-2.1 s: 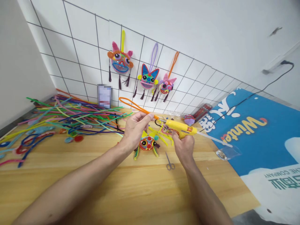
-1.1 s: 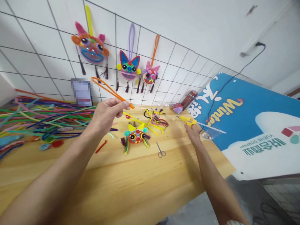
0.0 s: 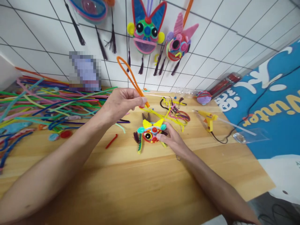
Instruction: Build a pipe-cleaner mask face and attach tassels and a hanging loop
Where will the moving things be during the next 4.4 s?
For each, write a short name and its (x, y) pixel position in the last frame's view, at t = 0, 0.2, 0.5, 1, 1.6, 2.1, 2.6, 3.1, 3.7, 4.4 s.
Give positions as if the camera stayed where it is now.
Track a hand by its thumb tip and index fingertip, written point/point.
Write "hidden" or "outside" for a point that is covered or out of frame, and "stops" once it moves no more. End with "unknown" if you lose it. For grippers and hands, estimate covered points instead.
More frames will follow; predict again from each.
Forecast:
orange pipe-cleaner loop: (132, 80) (140, 86) (148, 97) (149, 111) (151, 115) (152, 121) (151, 122) (152, 121) (155, 122) (156, 119)
colorful mask with yellow ears: (152, 133) (150, 136) (150, 138) (153, 141) stops
left hand: (148, 100)/(143, 104) (151, 109)/(146, 113) (154, 124)/(148, 124) (155, 132)/(149, 134) (154, 132)/(150, 135) (157, 132)/(149, 138) (152, 132)/(148, 139) (154, 132)/(149, 137) (153, 132)/(150, 137) (155, 132)/(152, 134)
right hand: (156, 133)/(156, 126) (153, 139)/(156, 128) (151, 143)/(157, 129) stops

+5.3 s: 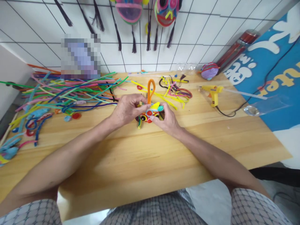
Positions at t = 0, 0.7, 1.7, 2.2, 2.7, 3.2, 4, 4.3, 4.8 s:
orange pipe-cleaner loop: (150, 91) (146, 93) (148, 91) (152, 93) (149, 96) (148, 96) (148, 98) (146, 100) (149, 97)
right hand: (149, 117)/(155, 107) (150, 117)/(155, 107) (150, 117)/(155, 107) (156, 97)/(157, 83) (140, 90)/(144, 94) (145, 89)/(144, 90) (139, 97)/(146, 97) (136, 97)/(142, 98) (144, 89)/(141, 85)

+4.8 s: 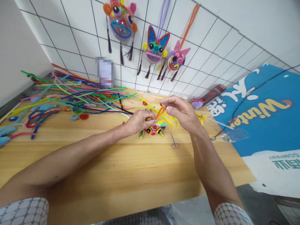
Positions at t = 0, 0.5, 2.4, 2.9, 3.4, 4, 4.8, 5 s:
right hand: (165, 107)/(161, 104) (158, 113)/(158, 112) (153, 130)/(156, 121) unknown

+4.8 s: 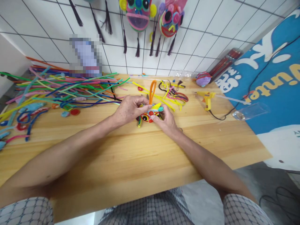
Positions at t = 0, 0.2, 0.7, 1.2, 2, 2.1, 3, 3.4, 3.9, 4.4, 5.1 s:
right hand: (150, 116)/(155, 109) (150, 116)/(155, 108) (151, 115)/(155, 108) (151, 115)/(155, 108) (156, 114)/(162, 103) (159, 113)/(160, 108) (193, 96)/(189, 103) (176, 102)/(175, 101) (168, 110)/(168, 112) (175, 104)/(178, 95) (150, 120)/(154, 103)

